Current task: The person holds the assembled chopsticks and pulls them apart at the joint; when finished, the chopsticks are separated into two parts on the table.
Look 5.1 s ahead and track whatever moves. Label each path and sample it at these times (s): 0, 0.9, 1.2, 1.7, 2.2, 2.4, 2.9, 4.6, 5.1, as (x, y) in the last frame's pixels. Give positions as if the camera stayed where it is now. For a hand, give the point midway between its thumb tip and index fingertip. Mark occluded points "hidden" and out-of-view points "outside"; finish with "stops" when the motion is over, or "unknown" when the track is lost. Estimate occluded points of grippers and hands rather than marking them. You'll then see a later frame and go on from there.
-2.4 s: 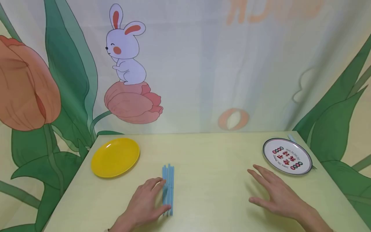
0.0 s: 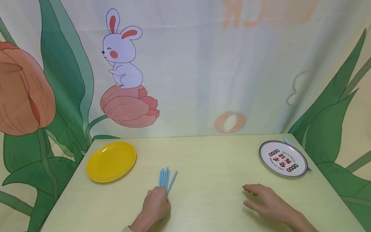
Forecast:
light blue chopstick lower half: hidden (169, 194) (173, 194) (175, 192) (178, 193) (179, 192) (183, 192) hidden (173, 179)
light blue chopstick upper half: (173, 181) (180, 182) (186, 186) (191, 188) (194, 190) (196, 190) (198, 191) hidden (220, 182)
left hand: (166, 192) (168, 191) (171, 190) (173, 188) (176, 188) (177, 188) (180, 188) unknown
right hand: (238, 188) (228, 186) (224, 185) (217, 183) (211, 184) (209, 183) (205, 184) unknown

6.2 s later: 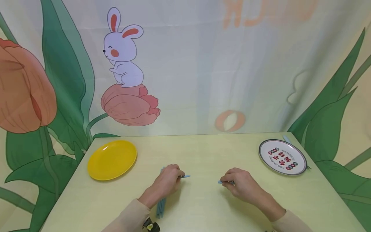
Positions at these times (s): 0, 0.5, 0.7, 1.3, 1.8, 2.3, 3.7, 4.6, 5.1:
light blue chopstick lower half: (183, 177) (186, 177) (187, 177) (190, 176) (192, 176) (193, 177) (193, 178) (193, 178) (189, 178)
light blue chopstick upper half: (224, 182) (226, 185) (226, 187) (225, 191) (224, 194) (223, 198) (223, 206) (223, 209) (222, 210)
left hand: (183, 172) (185, 172) (186, 172) (189, 171) stops
right hand: (218, 178) (219, 181) (219, 182) (219, 186) (219, 190) (219, 192) (220, 200) stops

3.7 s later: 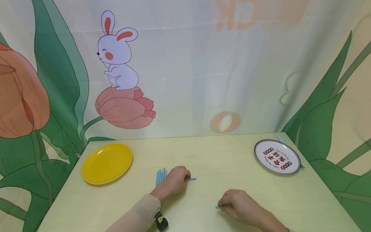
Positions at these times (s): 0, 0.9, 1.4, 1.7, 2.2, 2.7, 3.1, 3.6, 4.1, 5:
light blue chopstick upper half: (220, 207) (219, 210) (219, 211) (219, 212) (220, 213) stops
light blue chopstick upper half: (164, 175) (164, 175) (164, 175) (164, 175) (164, 175) (164, 175) (164, 175) (164, 175) (164, 175) (165, 183)
left hand: (189, 173) (189, 173) (187, 172) (186, 172) (181, 177) (175, 182) (170, 186) (166, 189) (165, 191) (161, 192)

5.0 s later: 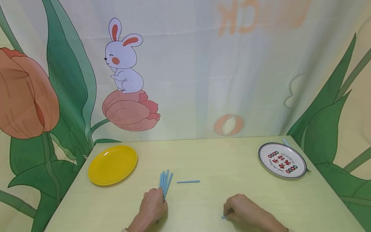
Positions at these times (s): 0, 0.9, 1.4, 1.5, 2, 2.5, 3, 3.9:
light blue chopstick upper half: (225, 217) (226, 218) (235, 217) stops
light blue chopstick lower half: hidden hidden (169, 192) (169, 191) (174, 185) (180, 184) (185, 186) (191, 188)
light blue chopstick upper half: (169, 184) (172, 181) (178, 177) (179, 176) (187, 176) (195, 180) (201, 184) (208, 187)
left hand: (165, 194) (166, 191) (170, 185) (170, 185) (173, 181) (178, 181) (182, 181) (188, 182)
right hand: (222, 209) (222, 209) (221, 200) (220, 199) (216, 191) (211, 185) (208, 182) (201, 183)

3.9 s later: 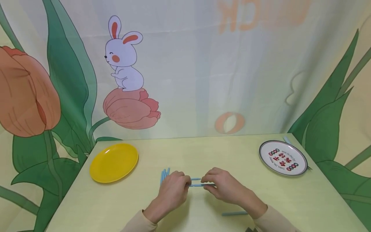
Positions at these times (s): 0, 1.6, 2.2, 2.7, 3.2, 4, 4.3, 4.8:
light blue chopstick lower half: (192, 186) (157, 175) (172, 178) (174, 179) (177, 179) (183, 177) (184, 178) (186, 178)
light blue chopstick upper half: (208, 185) (234, 174) (225, 183) (225, 185) (227, 188) (228, 191) stops
left hand: (188, 180) (161, 169) (172, 174) (175, 174) (178, 175) (182, 173) (184, 173) (186, 172)
right hand: (202, 180) (230, 170) (223, 178) (223, 178) (225, 182) (225, 185) stops

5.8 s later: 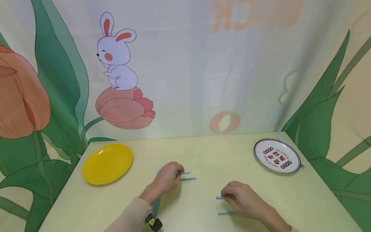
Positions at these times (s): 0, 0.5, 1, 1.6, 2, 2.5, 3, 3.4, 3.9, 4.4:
light blue chopstick upper half: (223, 198) (224, 200) (224, 202) (225, 203) (225, 203) (225, 203) (224, 204) stops
left hand: (183, 169) (185, 170) (186, 171) (187, 172) (187, 172) (187, 172) (186, 172) (182, 174) (178, 176) (174, 180)
right hand: (220, 192) (221, 194) (221, 195) (221, 196) (222, 196) (222, 196) (221, 197) stops

